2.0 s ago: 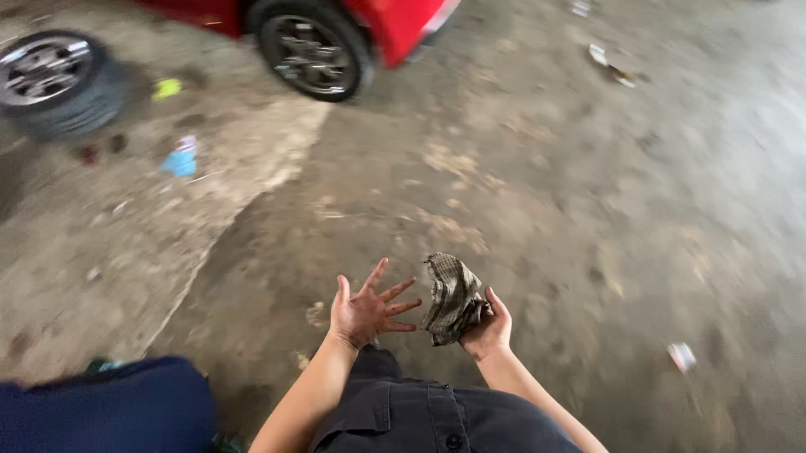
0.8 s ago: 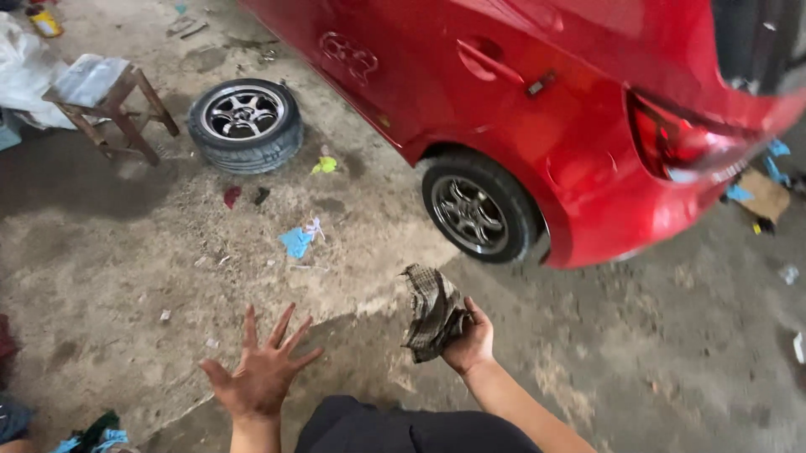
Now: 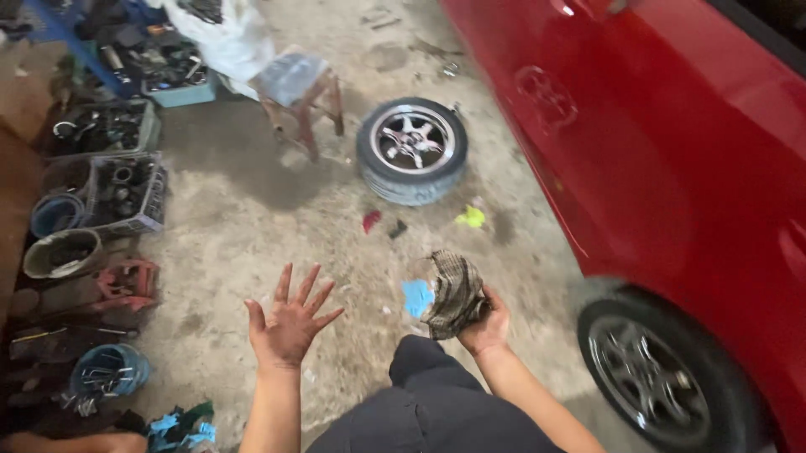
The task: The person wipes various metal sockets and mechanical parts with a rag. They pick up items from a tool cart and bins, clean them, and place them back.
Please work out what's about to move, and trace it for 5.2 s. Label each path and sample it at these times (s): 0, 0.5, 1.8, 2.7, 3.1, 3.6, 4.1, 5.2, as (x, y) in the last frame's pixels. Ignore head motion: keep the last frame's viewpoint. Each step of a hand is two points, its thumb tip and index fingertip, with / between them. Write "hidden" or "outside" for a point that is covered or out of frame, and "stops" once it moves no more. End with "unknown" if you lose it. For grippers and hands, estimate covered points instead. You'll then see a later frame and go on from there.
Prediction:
dirty checkered rag: (455, 294) (418, 201) (335, 63) (292, 43) (286, 28) outside outside outside
left hand: (246, 301)/(291, 262) (247, 221)/(278, 198) (189, 79)/(212, 75) (196, 17)/(214, 18) outside/(136, 1) outside outside outside
right hand: (486, 286)/(470, 278) (439, 185)/(426, 181) (342, 54)/(336, 53) (294, 35)/(291, 39) (289, 19)/(284, 22) outside outside outside

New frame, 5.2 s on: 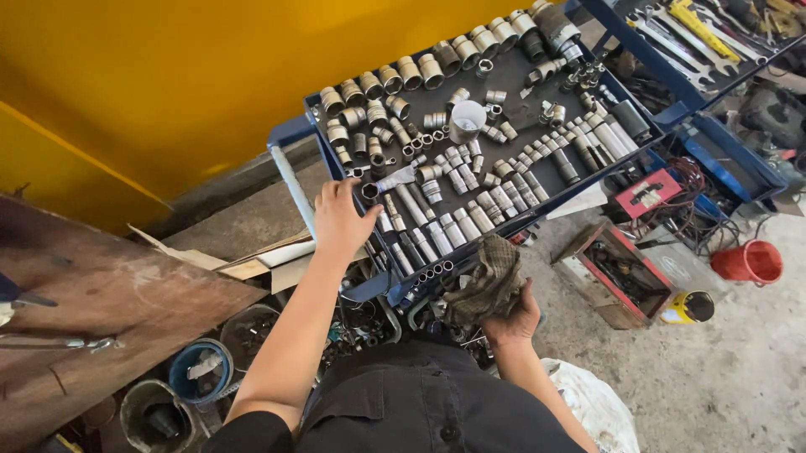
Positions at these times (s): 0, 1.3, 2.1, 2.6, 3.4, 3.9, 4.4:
dirty checkered rag: (486, 282) (430, 242) (424, 255) (432, 267) (446, 253) (444, 298) (430, 251)
dark metal hex socket: (369, 191) (382, 234) (401, 227) (416, 237) (431, 230) (429, 242) (411, 228)
left hand: (377, 208)/(352, 179) (380, 234)/(383, 224) (395, 248)/(392, 213) (414, 257)/(408, 222) (416, 246)/(411, 225) (416, 267)/(412, 237) (405, 243)/(403, 225)
right hand: (531, 280)/(502, 261) (430, 259)/(439, 225) (444, 233)/(421, 228) (442, 236)/(435, 218) (438, 256)/(451, 233) (435, 242)/(419, 253) (427, 255)/(438, 229)

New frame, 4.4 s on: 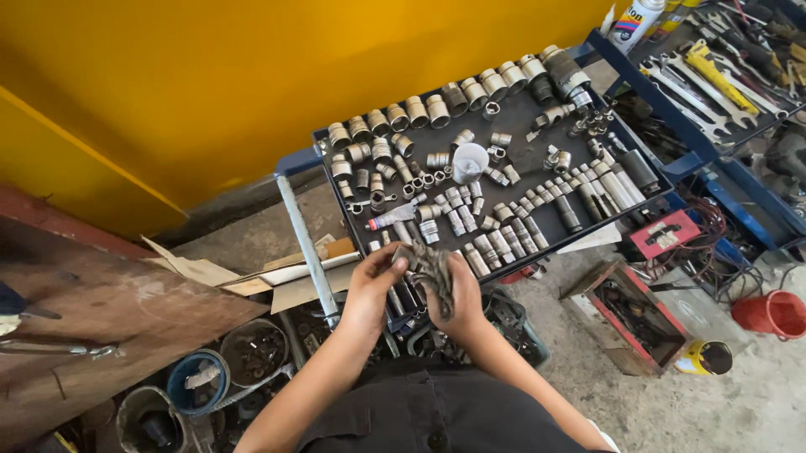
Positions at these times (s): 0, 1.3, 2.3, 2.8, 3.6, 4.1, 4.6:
dirty checkered rag: (432, 273) (438, 289) (474, 278) (465, 287) (466, 261) (458, 270) (454, 282)
dark metal hex socket: (403, 258) (412, 286) (431, 257) (435, 262) (416, 251) (428, 271) (436, 271)
left hand: (407, 265)/(406, 247) (418, 294)/(420, 283) (423, 269)/(421, 247) (425, 273)/(426, 253) (397, 248)/(404, 250) (430, 280)/(426, 261) (427, 279)/(424, 264)
right hand: (429, 278)/(440, 252) (422, 307)/(427, 286) (467, 271)/(466, 259) (459, 290)/(459, 270) (471, 263)/(473, 239) (452, 254)/(448, 247) (466, 259)/(457, 257)

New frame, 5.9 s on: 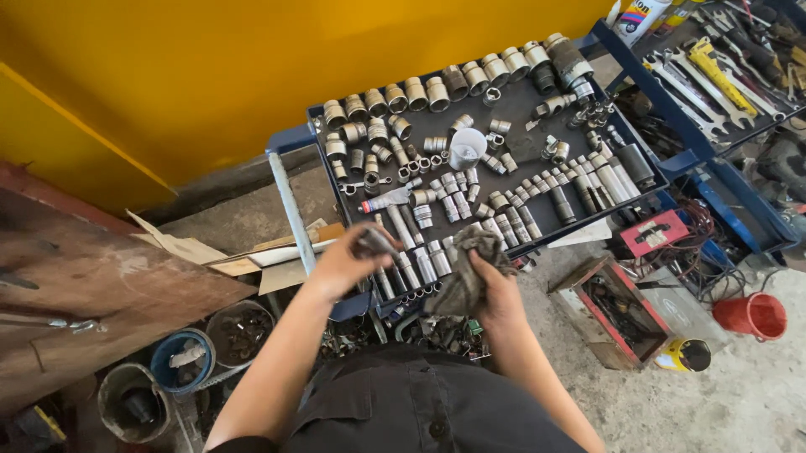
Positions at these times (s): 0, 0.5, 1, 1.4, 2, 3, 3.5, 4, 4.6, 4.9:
dark metal hex socket: (374, 244) (350, 196) (358, 200) (342, 196) hidden hidden hidden hidden hidden hidden
silver tube with red cap: (387, 199) (387, 199) (387, 199) (387, 199) (387, 199) (387, 199) (371, 173) (372, 181) (375, 166) (382, 136)
left hand: (392, 267)/(395, 242) (358, 218)/(339, 195) (356, 226)/(346, 194) (340, 224)/(329, 197) (336, 217)/(322, 201) (332, 209)/(331, 207) (336, 198)/(326, 195) (337, 206)/(335, 204) (344, 175)/(339, 172) (351, 134)/(343, 131)

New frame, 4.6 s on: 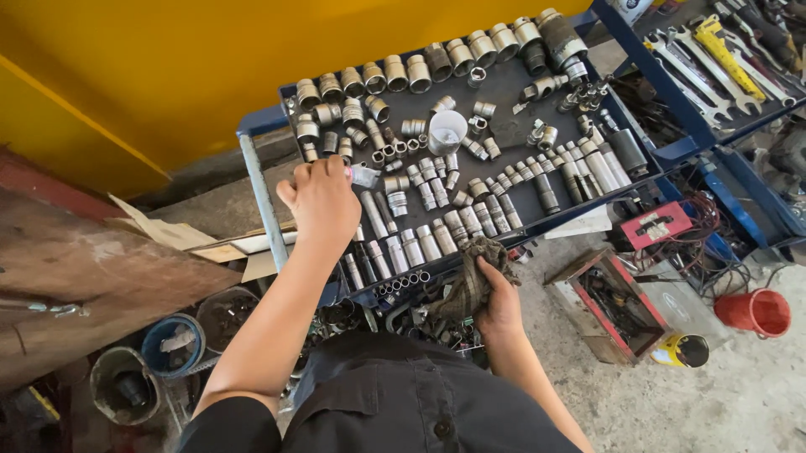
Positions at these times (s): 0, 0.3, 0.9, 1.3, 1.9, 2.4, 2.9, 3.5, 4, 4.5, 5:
dirty checkered rag: (475, 279) (474, 277) (474, 282) (477, 280) (472, 276) (467, 273) (410, 279) (394, 260) (386, 261) (376, 252) (371, 254)
silver tube with red cap: (364, 176) (371, 146) (414, 114) (412, 125) (417, 137) (417, 137) (417, 137) (417, 137) (476, 142) (466, 137) (479, 112)
left hand: (342, 177)/(336, 174) (347, 135)/(339, 132) (404, 104)/(393, 98) (406, 114)/(396, 108) (300, 180)/(294, 171) (273, 240)/(274, 232) (400, 266)/(414, 248) (370, 258)/(379, 236) (365, 257)/(373, 233) (353, 248)/(360, 228) (343, 245)/(359, 229)
right hand: (482, 260)/(474, 252) (486, 260)/(477, 252) (489, 264)/(481, 255) (489, 262)/(482, 253) (487, 257)/(475, 252) (484, 255)/(472, 249) (423, 273)/(425, 249) (483, 173)/(498, 149) (468, 154)/(481, 141) (479, 143)/(485, 129) (483, 122)/(488, 107)

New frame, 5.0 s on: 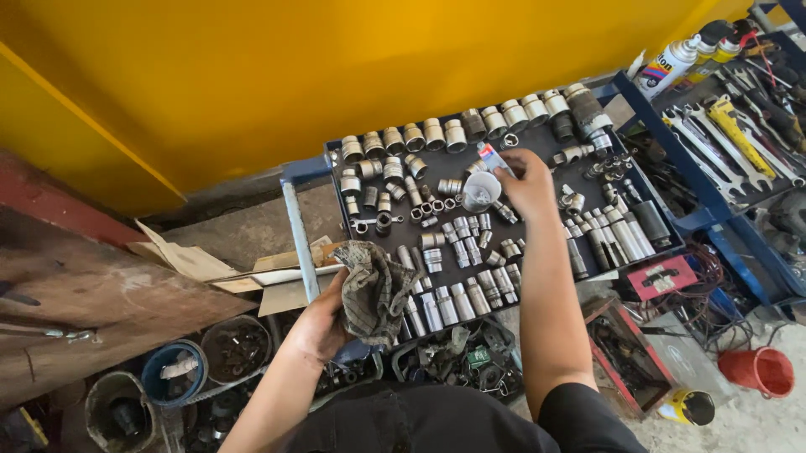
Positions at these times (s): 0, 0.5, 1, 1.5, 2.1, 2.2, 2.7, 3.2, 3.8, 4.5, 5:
dirty checkered rag: (374, 291) (372, 297) (386, 287) (464, 295) (486, 303) (490, 304) (505, 310) (488, 306) (462, 304) stops
silver tube with red cap: (495, 162) (480, 180) (501, 190) stops
left hand: (347, 279)/(364, 263) (348, 290)/(357, 269) (367, 284)/(373, 257) (423, 306)/(426, 287) (427, 313)/(425, 277) (428, 316)/(427, 278) (421, 320)/(423, 282) (376, 325)/(377, 299) (363, 218)/(368, 214) (363, 212)/(363, 209) (363, 220)/(362, 214)
right hand: (496, 170)/(502, 157) (480, 183)/(493, 162) (455, 253)/(458, 233) (470, 301)/(472, 282) (499, 309)/(495, 295) (501, 308)/(498, 295) (529, 309)/(513, 296) (513, 301)/(503, 296) (471, 309)/(477, 295) (466, 309)/(473, 293) (465, 306)/(470, 293)

